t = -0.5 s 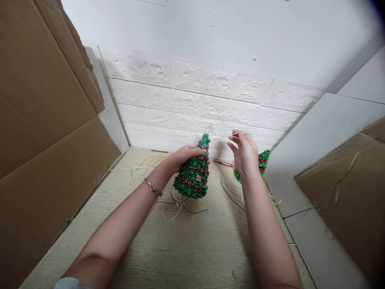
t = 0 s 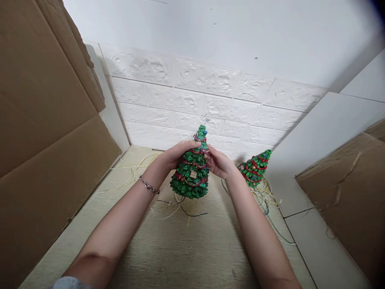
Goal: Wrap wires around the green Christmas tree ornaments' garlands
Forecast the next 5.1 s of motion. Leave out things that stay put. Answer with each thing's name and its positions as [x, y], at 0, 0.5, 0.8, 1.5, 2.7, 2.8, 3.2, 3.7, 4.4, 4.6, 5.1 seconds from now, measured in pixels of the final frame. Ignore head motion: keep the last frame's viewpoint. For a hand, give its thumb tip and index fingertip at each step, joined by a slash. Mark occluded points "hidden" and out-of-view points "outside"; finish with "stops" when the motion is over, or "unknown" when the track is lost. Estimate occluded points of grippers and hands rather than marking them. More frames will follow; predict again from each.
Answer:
green Christmas tree ornament with star topper: [193, 169] [194, 174] [194, 174] [191, 146] [190, 148] [190, 148] [187, 147] [188, 148] [190, 149] [189, 149] [192, 150]
thin yellow wire: [210, 153] [222, 143] [226, 143] [233, 147] [216, 168] [215, 169] [211, 171] [208, 170] [212, 160] [210, 164] [216, 165]
left hand: [203, 144]/[205, 150] [207, 151]/[208, 159] [206, 151]/[207, 159] [196, 128]/[193, 131] [197, 131]/[194, 131] [197, 131]/[193, 132] [195, 130]/[191, 131] [196, 131]/[193, 132] [198, 131]/[194, 133] [197, 130]/[193, 133] [201, 134]/[197, 134]
right hand: [208, 143]/[205, 153] [214, 138]/[214, 142] [214, 139]/[212, 142] [212, 138]/[215, 137] [202, 143]/[195, 143] [202, 144]/[195, 144] [199, 147]/[191, 148] [193, 147]/[190, 148] [195, 144]/[192, 144] [195, 146]/[191, 144] [202, 145]/[211, 122]

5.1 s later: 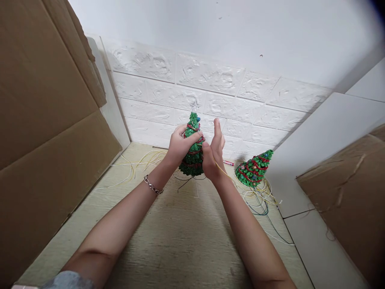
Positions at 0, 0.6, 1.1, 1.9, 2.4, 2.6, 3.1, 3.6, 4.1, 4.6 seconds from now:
green Christmas tree ornament with star topper: [193, 149] [190, 145] [191, 146] [190, 148] [190, 148] [190, 148] [192, 150] [192, 154] [188, 156] [195, 150]
thin yellow wire: [217, 164] [210, 159] [217, 157] [208, 150] [201, 148] [197, 145] [200, 144] hidden hidden hidden
left hand: [203, 132]/[199, 132] [196, 125]/[192, 128] [199, 129]/[195, 132] [200, 130]/[196, 131] [200, 131]/[196, 132] [198, 130]/[195, 131] [203, 133]/[198, 133] [194, 131]/[198, 129] [185, 135]/[198, 134] [193, 129]/[198, 134]
right hand: [203, 143]/[213, 120] [197, 147]/[199, 144] [195, 146]/[190, 147] [195, 146]/[198, 147] [196, 146]/[195, 144] [198, 146]/[196, 142] [197, 143]/[204, 145] [198, 161]/[196, 135] [190, 171]/[192, 137] [191, 161]/[208, 132]

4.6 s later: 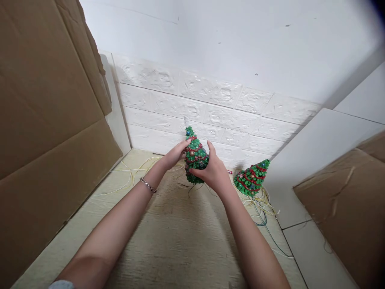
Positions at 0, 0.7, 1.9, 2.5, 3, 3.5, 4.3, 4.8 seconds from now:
green Christmas tree ornament with star topper: [195, 158] [193, 159] [180, 151] [180, 152] [166, 136] [150, 127] [163, 134] [174, 145]
thin yellow wire: hidden hidden hidden hidden hidden [182, 165] [208, 133] [239, 149]
left hand: [194, 139]/[198, 143] [196, 135]/[195, 143] [183, 128]/[180, 135] [184, 129]/[180, 135] [153, 110]/[158, 121] [128, 101]/[137, 116] [149, 104]/[153, 115] [174, 117]/[170, 126]

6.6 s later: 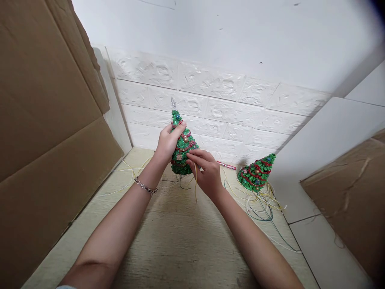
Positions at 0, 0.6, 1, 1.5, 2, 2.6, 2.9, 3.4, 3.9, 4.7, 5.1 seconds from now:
green Christmas tree ornament with star topper: [183, 147] [190, 149] [188, 149] [184, 145] [185, 146] [183, 143] [183, 145] [187, 147] [186, 147] [181, 148] [187, 154]
thin yellow wire: [196, 173] [220, 154] [212, 178] [194, 172] [206, 169] [192, 156] [195, 156] [192, 153] [195, 155] hidden hidden
left hand: [187, 121]/[183, 130] [195, 125]/[190, 133] [191, 123]/[187, 132] [178, 118]/[178, 128] [186, 120]/[182, 129] [180, 116]/[178, 127] [183, 118]/[179, 128] [189, 121]/[185, 130] [187, 120]/[183, 129] [179, 116]/[182, 124] [188, 126]/[189, 129]
right hand: [189, 160]/[183, 156] [195, 152]/[193, 134] [195, 156]/[190, 142] [186, 165]/[186, 158] [190, 156]/[191, 160] [192, 165]/[187, 163] [198, 161]/[193, 160] [189, 160]/[189, 154] [192, 155]/[202, 160] [199, 174]/[197, 155] [200, 175]/[200, 167]

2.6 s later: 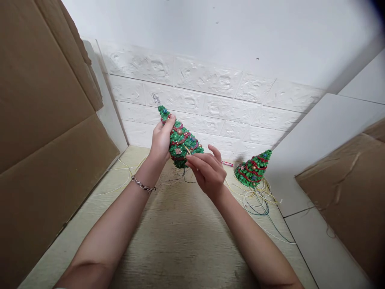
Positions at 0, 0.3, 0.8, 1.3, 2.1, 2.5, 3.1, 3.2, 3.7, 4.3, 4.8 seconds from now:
green Christmas tree ornament with star topper: [180, 140] [181, 142] [184, 144] [184, 144] [178, 146] [185, 152] [189, 147] [189, 146] [172, 134] [151, 124] [158, 132]
thin yellow wire: hidden hidden hidden hidden hidden hidden hidden hidden hidden [194, 151] [210, 148]
left hand: [176, 113]/[175, 124] [180, 115]/[176, 125] [185, 118]/[182, 127] [184, 117]/[180, 126] [175, 112]/[178, 121] [185, 123]/[186, 126] [184, 122]/[188, 127] [189, 126]/[189, 125] [179, 119]/[167, 112] [152, 104]/[136, 100] [165, 115]/[151, 108]
right hand: [189, 162]/[184, 160] [195, 158]/[191, 157] [186, 157]/[186, 152] [190, 153]/[199, 157] [197, 171]/[194, 152] [198, 173]/[197, 164] [199, 168]/[205, 159] [200, 167]/[205, 157] [194, 156]/[196, 142] [200, 163]/[198, 165] [212, 143]/[206, 143]

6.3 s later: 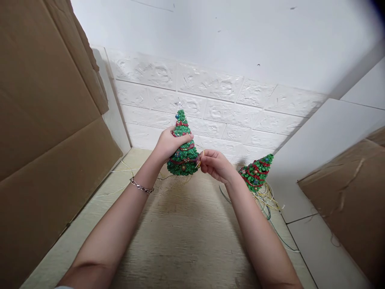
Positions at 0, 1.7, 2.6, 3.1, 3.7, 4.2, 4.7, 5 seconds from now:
thin yellow wire: [200, 158] [215, 157] [203, 164] [198, 172] [192, 163] [193, 160] stops
right hand: [200, 159]/[201, 161] [201, 153]/[194, 141] [190, 159]/[190, 152] [188, 163]/[189, 157] [189, 164]/[187, 166] [191, 172]/[192, 161] [197, 170]/[200, 172] [193, 159]/[200, 169]

